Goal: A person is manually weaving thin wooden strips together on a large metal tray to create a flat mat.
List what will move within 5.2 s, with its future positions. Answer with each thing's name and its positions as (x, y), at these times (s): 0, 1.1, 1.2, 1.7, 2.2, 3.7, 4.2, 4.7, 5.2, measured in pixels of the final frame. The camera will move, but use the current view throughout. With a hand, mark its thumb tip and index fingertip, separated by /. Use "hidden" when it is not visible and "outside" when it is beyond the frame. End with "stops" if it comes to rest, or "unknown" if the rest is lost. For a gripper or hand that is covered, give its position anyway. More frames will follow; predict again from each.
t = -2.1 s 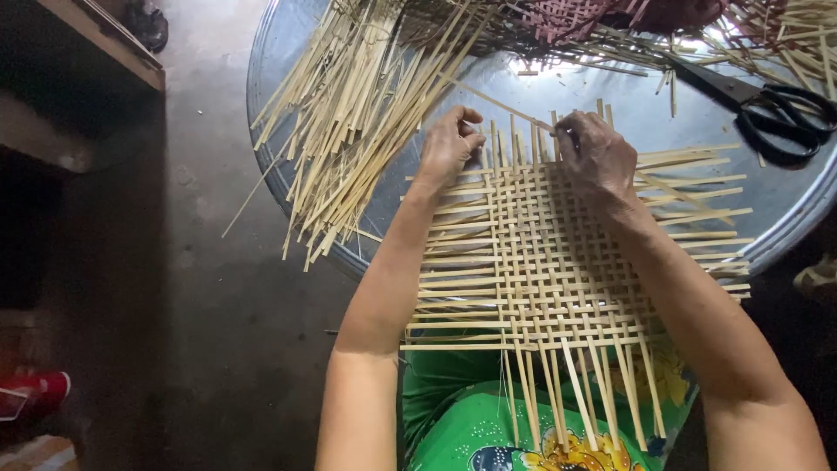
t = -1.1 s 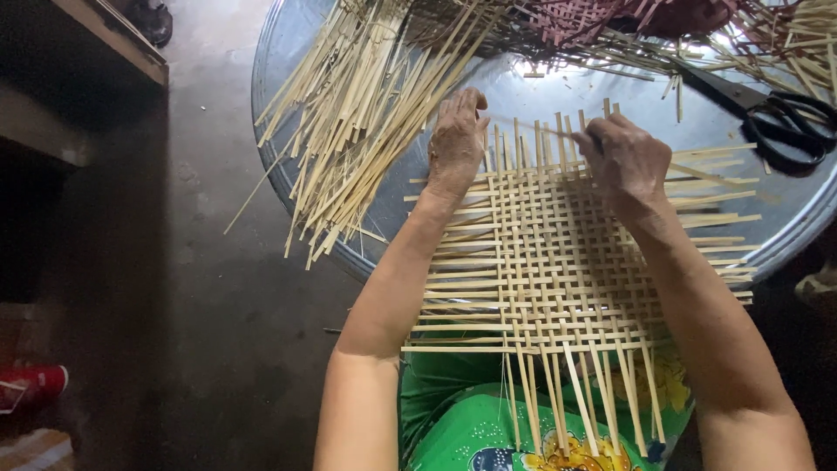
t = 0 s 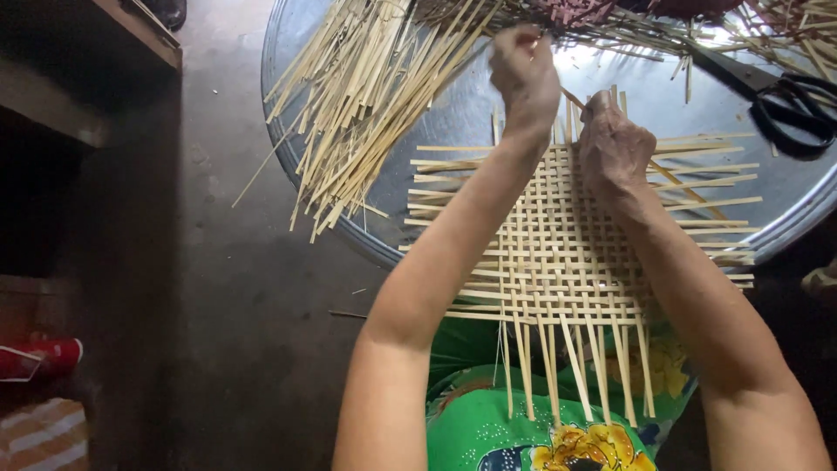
thin bamboo strip: (617, 139) (601, 122) (592, 124) (656, 134) (638, 140) (588, 134) stops
left hand: (545, 38)/(539, 33) (514, 126)/(497, 111) (514, 125)/(499, 111) (503, 114)/(495, 109) (501, 111)/(493, 102) (534, 126)/(534, 121) (542, 136)/(536, 134) (523, 101)/(519, 108) (513, 99)/(508, 105)
right hand: (589, 104)/(591, 118) (588, 105)/(588, 118) (580, 110)/(587, 126) (581, 124)/(594, 135) (575, 132)/(586, 150) (549, 134)/(543, 136) (534, 157)/(542, 157) (526, 94)/(531, 102) (516, 97)/(520, 92)

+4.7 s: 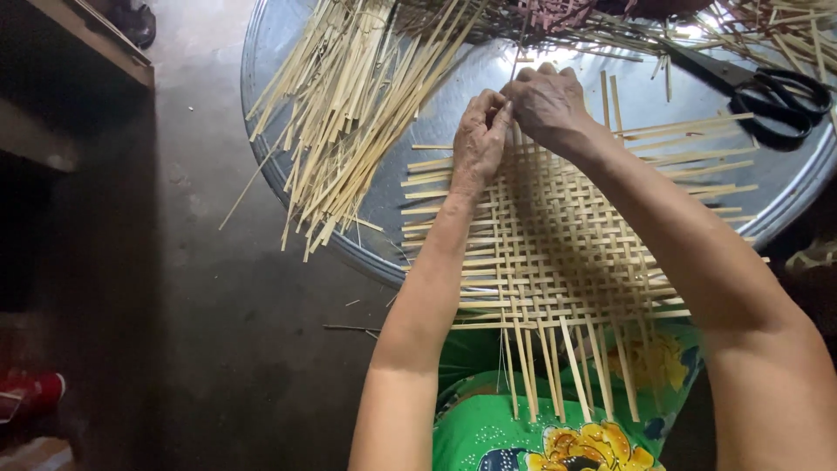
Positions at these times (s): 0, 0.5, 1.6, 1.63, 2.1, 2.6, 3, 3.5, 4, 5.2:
thin bamboo strip: (582, 136) (579, 138) (573, 108) (573, 108) (553, 80) (553, 80) (574, 126) (573, 117) (576, 128) (581, 93)
left hand: (509, 105)/(506, 112) (500, 104)/(494, 109) (547, 133)/(535, 126) (546, 129)/(535, 125) (538, 108)/(532, 115) (541, 110)/(533, 117) (529, 111)/(526, 119) (507, 119)/(515, 113) (519, 135)/(521, 135) (561, 115)/(558, 118)
right hand: (511, 97)/(516, 105) (501, 101)/(505, 96) (560, 139)/(557, 141) (559, 137)/(555, 140) (545, 117)/(537, 124) (530, 120)/(535, 125) (533, 126)/(540, 119) (542, 138)/(552, 131) (544, 140)/(553, 138) (576, 103)/(567, 131)

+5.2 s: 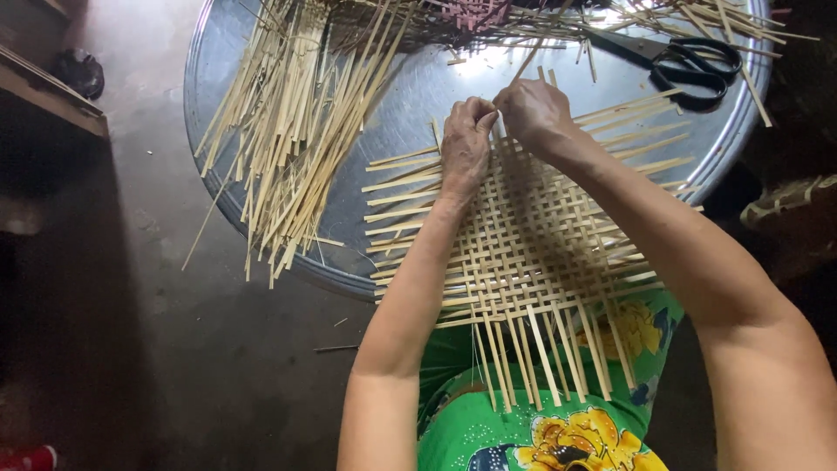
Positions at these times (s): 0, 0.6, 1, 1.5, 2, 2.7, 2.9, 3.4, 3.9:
thin bamboo strip: (510, 89) (510, 86) (499, 87) (530, 133) (524, 128) (524, 127) (527, 125) (525, 107) (527, 112)
left hand: (494, 112)/(492, 116) (497, 114)/(495, 116) (493, 111)/(492, 118) (495, 132)/(499, 126) (499, 137)/(506, 125) (536, 128)/(538, 123) (539, 134)/(540, 121) (538, 94)/(529, 106) (538, 98)/(529, 110)
right hand: (509, 99)/(506, 126) (494, 105)/(497, 101) (497, 112)/(503, 109) (509, 117)/(506, 117) (542, 131)/(537, 135) (545, 149)/(544, 154) (545, 151)/(539, 158) (541, 118)/(528, 125) (529, 112)/(537, 120)

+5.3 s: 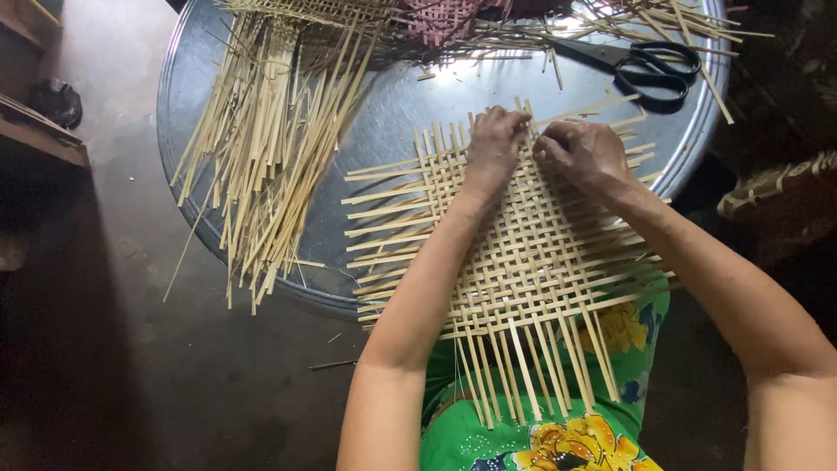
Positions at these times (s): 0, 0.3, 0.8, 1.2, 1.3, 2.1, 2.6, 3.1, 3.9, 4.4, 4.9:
left hand: (521, 132)/(528, 123) (527, 119)/(520, 123) (523, 108)/(517, 116) (521, 108)/(517, 114) (522, 109)/(519, 116) (510, 133)/(514, 132) (543, 135)/(549, 118) (534, 109)/(529, 111) (532, 123)/(532, 117) (480, 134)/(483, 129) (471, 165)/(455, 148)
right hand: (539, 140)/(540, 144) (542, 125)/(537, 133) (518, 105)/(518, 117) (512, 109)/(519, 119) (508, 114)/(519, 120) (522, 110)/(530, 111) (559, 130)/(562, 135) (535, 110)/(540, 90) (540, 114)/(546, 124) (503, 151)/(506, 128) (496, 157)/(497, 136)

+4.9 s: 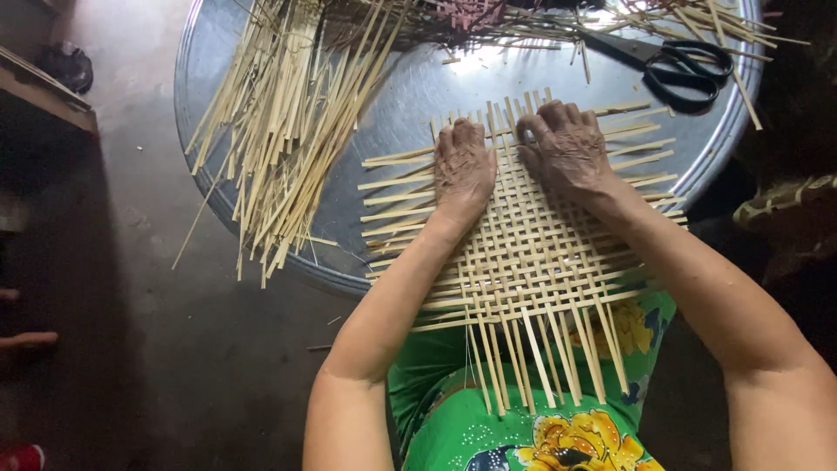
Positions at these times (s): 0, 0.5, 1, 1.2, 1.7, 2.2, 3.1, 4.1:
left hand: (496, 155)/(481, 137) (491, 153)/(477, 137) (489, 152)/(479, 136) (492, 152)/(479, 135) (481, 148)/(497, 127) (483, 141)/(485, 136) (478, 152)/(481, 132) (467, 149)/(470, 127)
right hand: (521, 149)/(524, 128) (522, 149)/(523, 130) (523, 149)/(525, 135) (526, 149)/(526, 135) (517, 157)/(513, 136) (536, 126)/(525, 114) (528, 140)/(529, 130) (513, 155)/(512, 134)

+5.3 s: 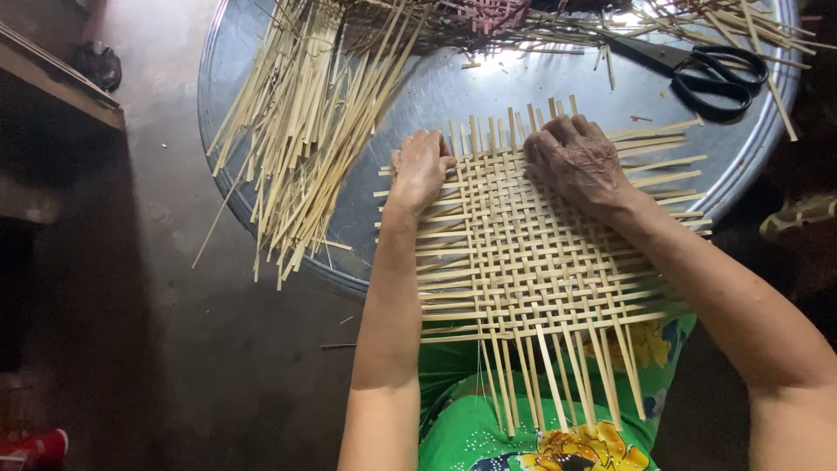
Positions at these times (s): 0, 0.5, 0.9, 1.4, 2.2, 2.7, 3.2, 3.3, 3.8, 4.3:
thin bamboo strip: hidden hidden hidden hidden hidden hidden hidden hidden (327, 135) (396, 158)
left hand: (455, 164)/(445, 162) (458, 161)/(450, 158) (452, 152)/(450, 146) (439, 194)/(458, 178) (467, 209)/(463, 173) (523, 183)/(506, 148) (460, 160)/(452, 138) (381, 132)/(385, 135) (329, 139)/(327, 139) (418, 148)/(432, 142)
right hand: (532, 163)/(532, 141) (531, 162)/(531, 141) (537, 165)/(529, 150) (488, 165)/(475, 151) (499, 117)/(485, 118) (566, 142)/(554, 137) (546, 159)/(543, 144) (538, 176)/(535, 156) (532, 167)/(521, 156) (541, 139)/(534, 100)

